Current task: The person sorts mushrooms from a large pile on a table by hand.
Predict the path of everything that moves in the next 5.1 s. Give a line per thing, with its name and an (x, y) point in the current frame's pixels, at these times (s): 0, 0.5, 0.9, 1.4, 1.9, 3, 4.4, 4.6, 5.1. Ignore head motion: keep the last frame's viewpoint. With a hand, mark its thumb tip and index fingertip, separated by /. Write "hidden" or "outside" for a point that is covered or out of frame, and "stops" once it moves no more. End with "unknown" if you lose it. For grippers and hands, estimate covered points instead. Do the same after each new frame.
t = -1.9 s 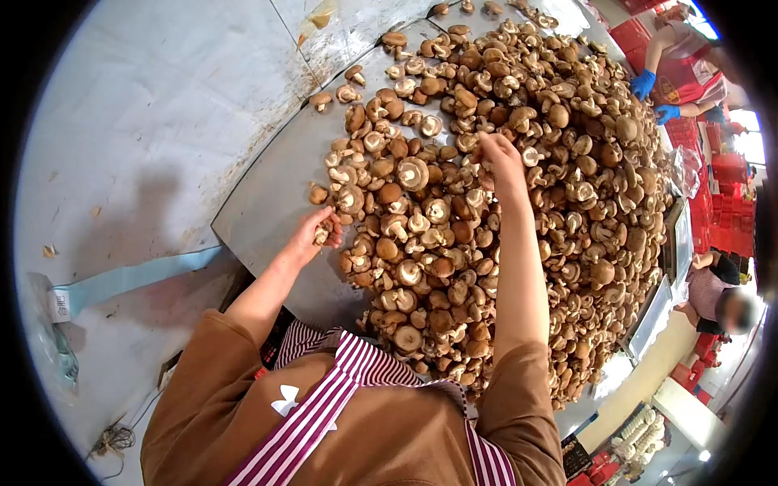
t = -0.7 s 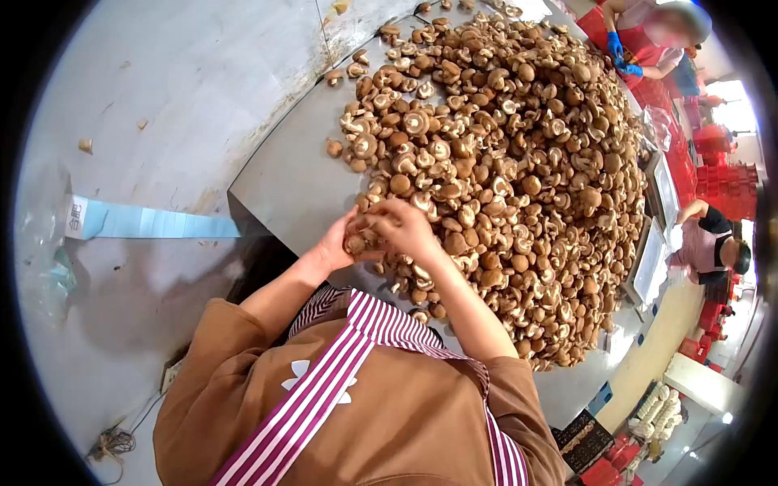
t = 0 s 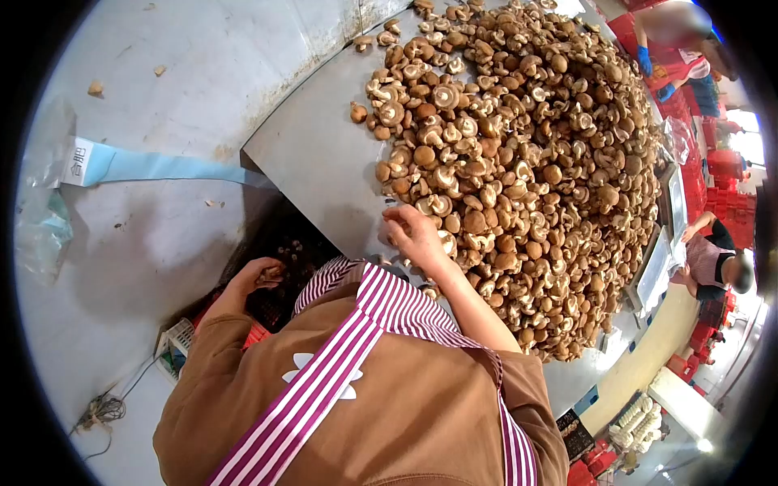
handful of blemished brown mushrooms: hidden hidden hidden hidden hidden hidden (429, 188) (428, 188) (450, 194)
left hand: (276, 259)/(281, 260) (311, 177)/(311, 176) (454, 94)/(453, 75) (460, 153)/(466, 142) (444, 111)/(449, 102) (420, 102)/(426, 100) (445, 173)/(446, 175) (444, 175)/(445, 177) (464, 181)/(465, 184)
right hand: (391, 225)/(388, 214) (423, 209)/(414, 203) (431, 199)/(433, 189) (512, 136)/(513, 132) (482, 162)/(489, 149) (511, 148)/(522, 144) (553, 155)/(559, 148) (540, 151)/(539, 142) (573, 155)/(580, 147)

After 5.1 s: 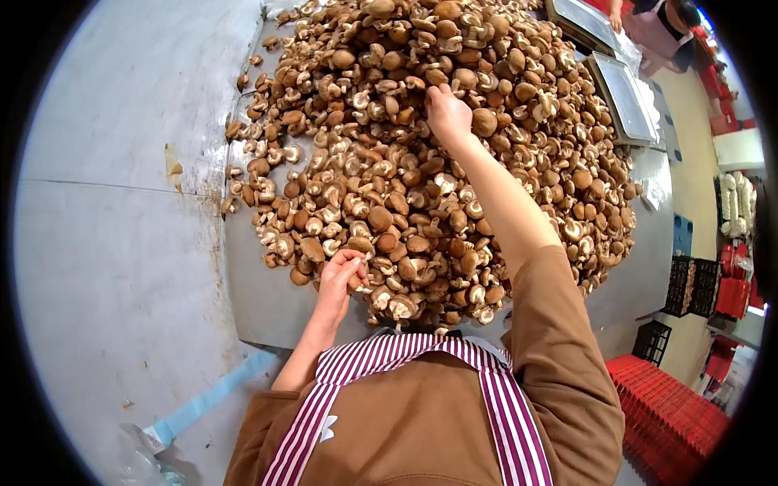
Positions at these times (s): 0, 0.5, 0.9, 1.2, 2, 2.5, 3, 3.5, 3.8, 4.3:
handful of blemished brown mushrooms: (355, 278) (369, 268) (361, 247) (370, 251) (371, 270) (359, 269) (370, 267) (382, 313) (384, 329) (332, 351)
left hand: (355, 258)/(361, 257) (360, 229)/(387, 229) (351, 232)/(373, 228) (355, 235)/(383, 238) (367, 255)/(378, 247) (361, 271)/(374, 257) (369, 268)/(376, 257) (378, 301)/(391, 296) (375, 315)/(393, 317) (328, 344)/(335, 336)
right hand: (434, 111)/(432, 98) (391, 201)/(384, 195) (396, 214)/(387, 200) (390, 247)/(387, 213) (405, 207)/(400, 192) (430, 137)/(433, 125) (445, 225)/(440, 214) (389, 318)/(381, 276) (400, 319)/(388, 289) (392, 337)/(381, 315)

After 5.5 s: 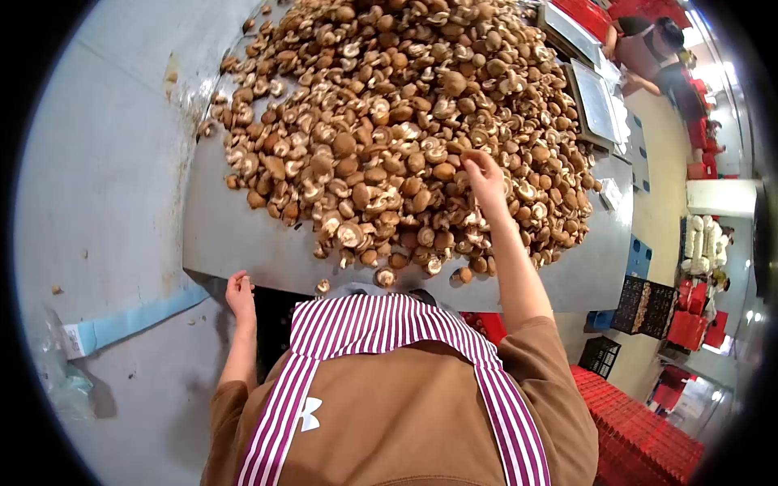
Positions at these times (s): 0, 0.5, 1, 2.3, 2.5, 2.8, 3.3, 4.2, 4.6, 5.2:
large tan mushroom: hidden hidden hidden hidden hidden hidden (537, 149) (538, 166) (546, 163) (546, 168)
left hand: (245, 278)/(246, 273) (342, 230)/(342, 224) (436, 95)/(423, 82) (467, 182)/(469, 168) (468, 184)/(471, 169) (470, 185)/(472, 170) (471, 161)/(471, 148) (528, 167)/(522, 159) (520, 155)/(515, 147) (469, 104)/(471, 95)
right hand: (468, 161)/(465, 153) (468, 119)/(481, 110) (493, 161)/(490, 145) (537, 174)/(532, 160) (520, 144)/(518, 128) (488, 128)/(484, 113) (542, 144)/(530, 144) (543, 170)/(534, 169) (548, 172)/(544, 165) (557, 185)/(557, 177)

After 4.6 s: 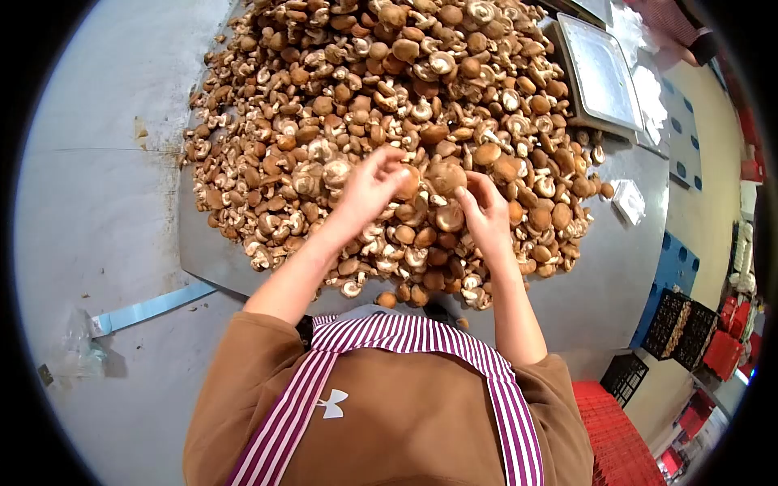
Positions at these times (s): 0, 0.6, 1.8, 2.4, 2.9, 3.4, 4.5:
large tan mushroom: (446, 179) (446, 186) (435, 190) hidden hidden hidden hidden
handful of brown mushrooms: hidden hidden (358, 184) (390, 198) (368, 242) (371, 249) (367, 259)
left hand: (405, 171)/(406, 159) (378, 104)/(381, 93) (344, 192)/(343, 180) (363, 203)/(376, 190) (352, 217)/(373, 219) (357, 224)/(376, 227) (349, 232)/(377, 206)
right hand: (458, 190)/(458, 177) (477, 207)/(480, 195) (410, 112)/(421, 98) (413, 226)/(422, 202) (402, 142)/(407, 123) (437, 169)/(444, 154) (379, 151)/(386, 137)

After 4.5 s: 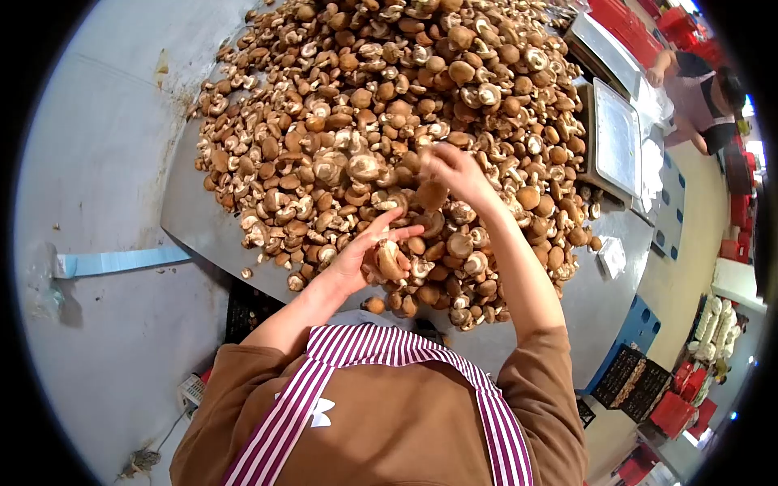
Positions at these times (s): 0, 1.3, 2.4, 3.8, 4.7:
handful of brown mushrooms: (388, 260) (225, 312) hidden hidden hidden
handful of small mushrooms: hidden hidden hidden (280, 237) (282, 207)
left hand: (381, 230)/(405, 211) (228, 299)/(232, 297) (288, 230)/(302, 232) (287, 204)/(311, 210) (280, 182)/(296, 187)
right hand: (423, 159)/(426, 148) (345, 197)/(356, 176) (395, 139)/(411, 134) (351, 145)/(355, 140) (335, 96)/(347, 84)

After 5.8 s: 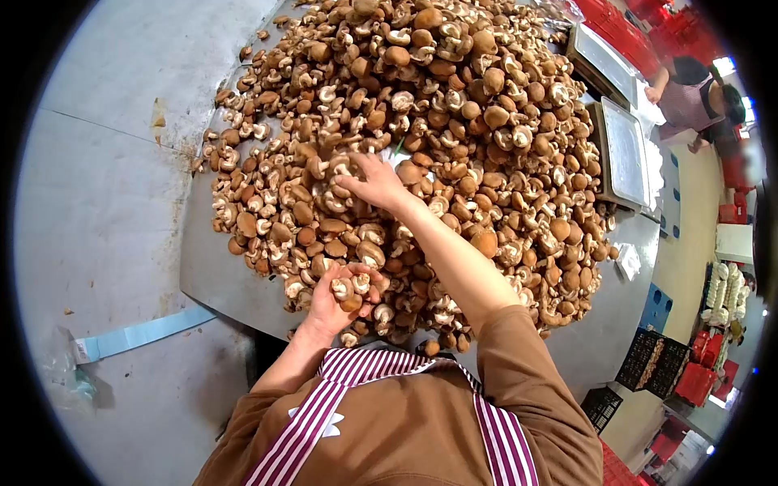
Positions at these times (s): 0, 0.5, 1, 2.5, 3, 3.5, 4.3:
handful of small mushrooms: (349, 290) (335, 291) (340, 301) (407, 348) (400, 330) (393, 349) (342, 364)
round brown mushroom: hidden hidden hidden (439, 320) (423, 300) hidden hidden
left hand: (330, 259)/(366, 269) (320, 265)/(339, 287) (335, 276)/(350, 282) (417, 327)/(426, 310) (411, 311)/(416, 294) (407, 334)/(413, 326) (352, 348)/(355, 353)
right hand: (339, 183)/(353, 152) (404, 205)/(417, 191) (416, 133)/(428, 119) (487, 294)/(486, 292) (470, 343)/(466, 338) (472, 363)/(472, 371) (380, 290)/(378, 275)

